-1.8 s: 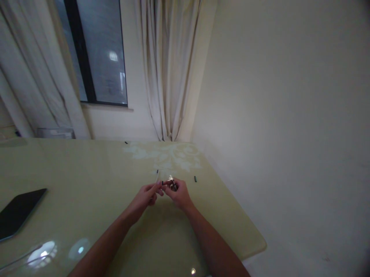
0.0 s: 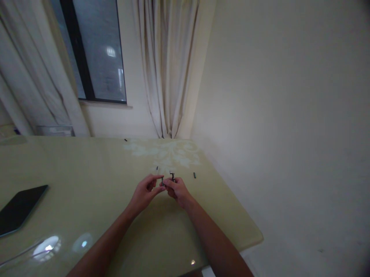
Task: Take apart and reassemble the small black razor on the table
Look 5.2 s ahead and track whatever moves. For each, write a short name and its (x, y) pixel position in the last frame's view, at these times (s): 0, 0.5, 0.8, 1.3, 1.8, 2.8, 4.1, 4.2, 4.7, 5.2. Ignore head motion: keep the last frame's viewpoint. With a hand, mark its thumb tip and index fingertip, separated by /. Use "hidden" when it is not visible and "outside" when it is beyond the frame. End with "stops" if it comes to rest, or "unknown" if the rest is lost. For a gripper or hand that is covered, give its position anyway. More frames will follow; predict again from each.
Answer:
black and silver razor handle: (173, 178) (182, 175) (174, 178) (175, 180) (171, 186) (166, 183) stops
right hand: (164, 180)/(162, 185) (172, 172)/(169, 179) (163, 180)/(162, 185) (164, 181)/(163, 186) (168, 175)/(160, 188) (166, 180)/(161, 190) (166, 180)/(168, 194) stops

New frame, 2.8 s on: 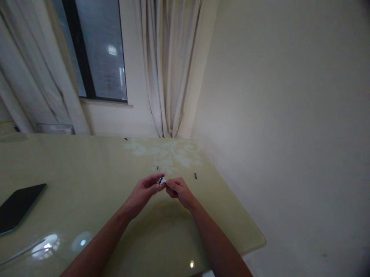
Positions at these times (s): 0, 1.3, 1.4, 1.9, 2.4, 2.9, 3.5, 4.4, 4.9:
right hand: (167, 181)/(161, 190) (166, 181)/(168, 194) (167, 180)/(167, 193) (166, 181)/(165, 193) (166, 181)/(166, 193) (165, 182)/(171, 193) (164, 182)/(169, 193) (165, 181)/(168, 192) (161, 183)/(162, 186)

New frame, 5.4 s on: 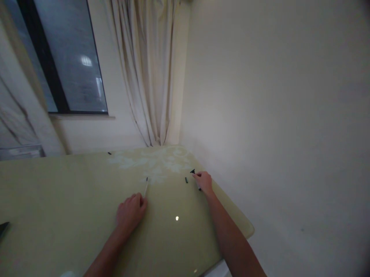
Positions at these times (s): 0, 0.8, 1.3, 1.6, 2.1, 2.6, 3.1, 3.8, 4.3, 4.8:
grey-green razor cartridge: (186, 180) (185, 180) (166, 191) (147, 187) (151, 189) (155, 192) (148, 189) stops
toothbrush with dark bristles: (145, 191) (198, 167) (185, 175) (158, 180) (161, 185) (161, 183) (161, 184) (158, 191) (158, 187) (159, 185)
left hand: (145, 197)/(142, 205) (185, 182)/(184, 181) (165, 193)/(165, 189) (149, 190)/(147, 184) (154, 191)/(152, 185) (155, 195)/(154, 187) (151, 191)/(146, 185) stops
right hand: (194, 173)/(194, 176) (193, 165)/(190, 174) (178, 174)/(174, 180) (156, 180)/(154, 187) (153, 189)/(154, 193) (155, 189)/(156, 191) (160, 183)/(157, 187) (156, 191)/(156, 197) (157, 188)/(155, 192) (157, 186)/(156, 189)

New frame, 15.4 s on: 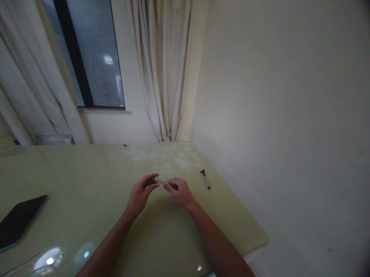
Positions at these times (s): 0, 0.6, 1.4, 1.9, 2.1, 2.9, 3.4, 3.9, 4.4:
grey-green razor cartridge: (156, 180) (154, 177) (177, 191) (192, 178) stops
toothbrush with dark bristles: (166, 184) (168, 180) (211, 167) (212, 175) (208, 171) stops
left hand: (158, 183)/(158, 175) (156, 181)/(155, 173) (179, 193)/(176, 188) (195, 180)/(193, 176) (195, 180)/(192, 177) (192, 178)/(190, 179) (187, 192)/(176, 198) (191, 188)/(183, 194) (195, 181)/(193, 177)
right hand: (164, 183)/(165, 191) (165, 181)/(165, 188) (209, 167)/(208, 168) (213, 177)/(212, 174) (204, 177)/(207, 179) (210, 172)/(210, 176) (208, 174)/(205, 180) (211, 168)/(207, 177) (202, 177)/(205, 178)

